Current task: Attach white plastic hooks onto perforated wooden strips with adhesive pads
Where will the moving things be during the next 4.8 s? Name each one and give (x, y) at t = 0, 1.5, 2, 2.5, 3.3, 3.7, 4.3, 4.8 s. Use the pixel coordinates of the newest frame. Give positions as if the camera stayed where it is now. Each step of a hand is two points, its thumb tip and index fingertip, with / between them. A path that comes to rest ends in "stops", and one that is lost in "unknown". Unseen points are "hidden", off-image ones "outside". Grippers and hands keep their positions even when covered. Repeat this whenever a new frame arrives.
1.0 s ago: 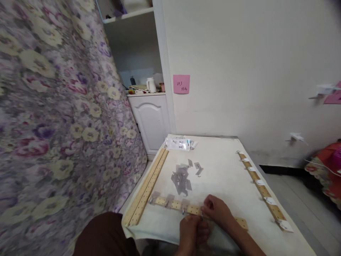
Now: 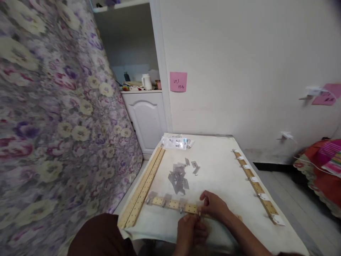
clear adhesive hook: hidden (186, 179) (201, 185) (214, 211) (223, 224) (222, 220) (222, 224) (222, 218)
right hand: (201, 210)/(202, 201) (191, 183)/(188, 181) (205, 186)/(205, 185) (219, 217)/(222, 219) (230, 220)/(225, 214) (226, 219)/(227, 219) (231, 231)/(220, 224) (228, 214)/(223, 205)

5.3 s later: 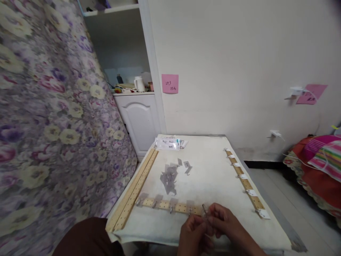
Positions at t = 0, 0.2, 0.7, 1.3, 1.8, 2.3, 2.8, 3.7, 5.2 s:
clear adhesive hook: (206, 213) (206, 215) (210, 227) (214, 225) (208, 214) stops
left hand: (208, 222)/(205, 226) (203, 219)/(203, 226) (207, 224)/(204, 228) (214, 232)/(208, 234) (208, 218)/(205, 223) (206, 216)/(205, 222) stops
right hand: (207, 218)/(210, 220) (209, 218)/(209, 220) (215, 231)/(212, 226) (218, 220)/(216, 217) (213, 206)/(208, 204) (212, 205)/(207, 203) (212, 206)/(207, 204) (229, 189)/(227, 188) (210, 213)/(210, 207)

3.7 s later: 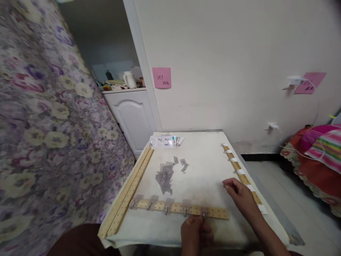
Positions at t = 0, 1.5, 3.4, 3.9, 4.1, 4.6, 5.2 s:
clear adhesive hook: (185, 168) (185, 168) (181, 169) (197, 177) (207, 183) (212, 204) (211, 209)
right hand: (226, 187)/(224, 186) (206, 212)/(207, 205) (184, 166)/(183, 168) (199, 177)/(200, 178) (209, 186)/(211, 185) (212, 203)/(215, 202) (215, 204)/(215, 203)

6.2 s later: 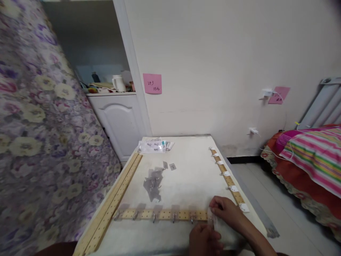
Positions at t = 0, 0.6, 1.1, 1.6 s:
right hand: (214, 211)/(212, 211) (210, 204)/(208, 207) (210, 206)/(207, 206) (211, 211)/(208, 206)

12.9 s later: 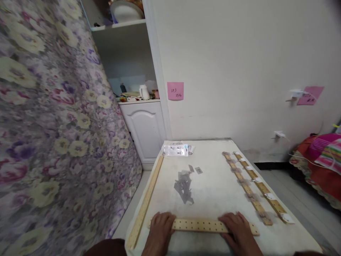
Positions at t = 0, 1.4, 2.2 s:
clear adhesive hook: hidden (189, 198) (180, 233)
left hand: (171, 229)/(177, 218) (172, 228)/(173, 217) (173, 231)/(175, 238)
right hand: (224, 233)/(219, 220) (197, 201)/(195, 203) (185, 232)/(188, 232)

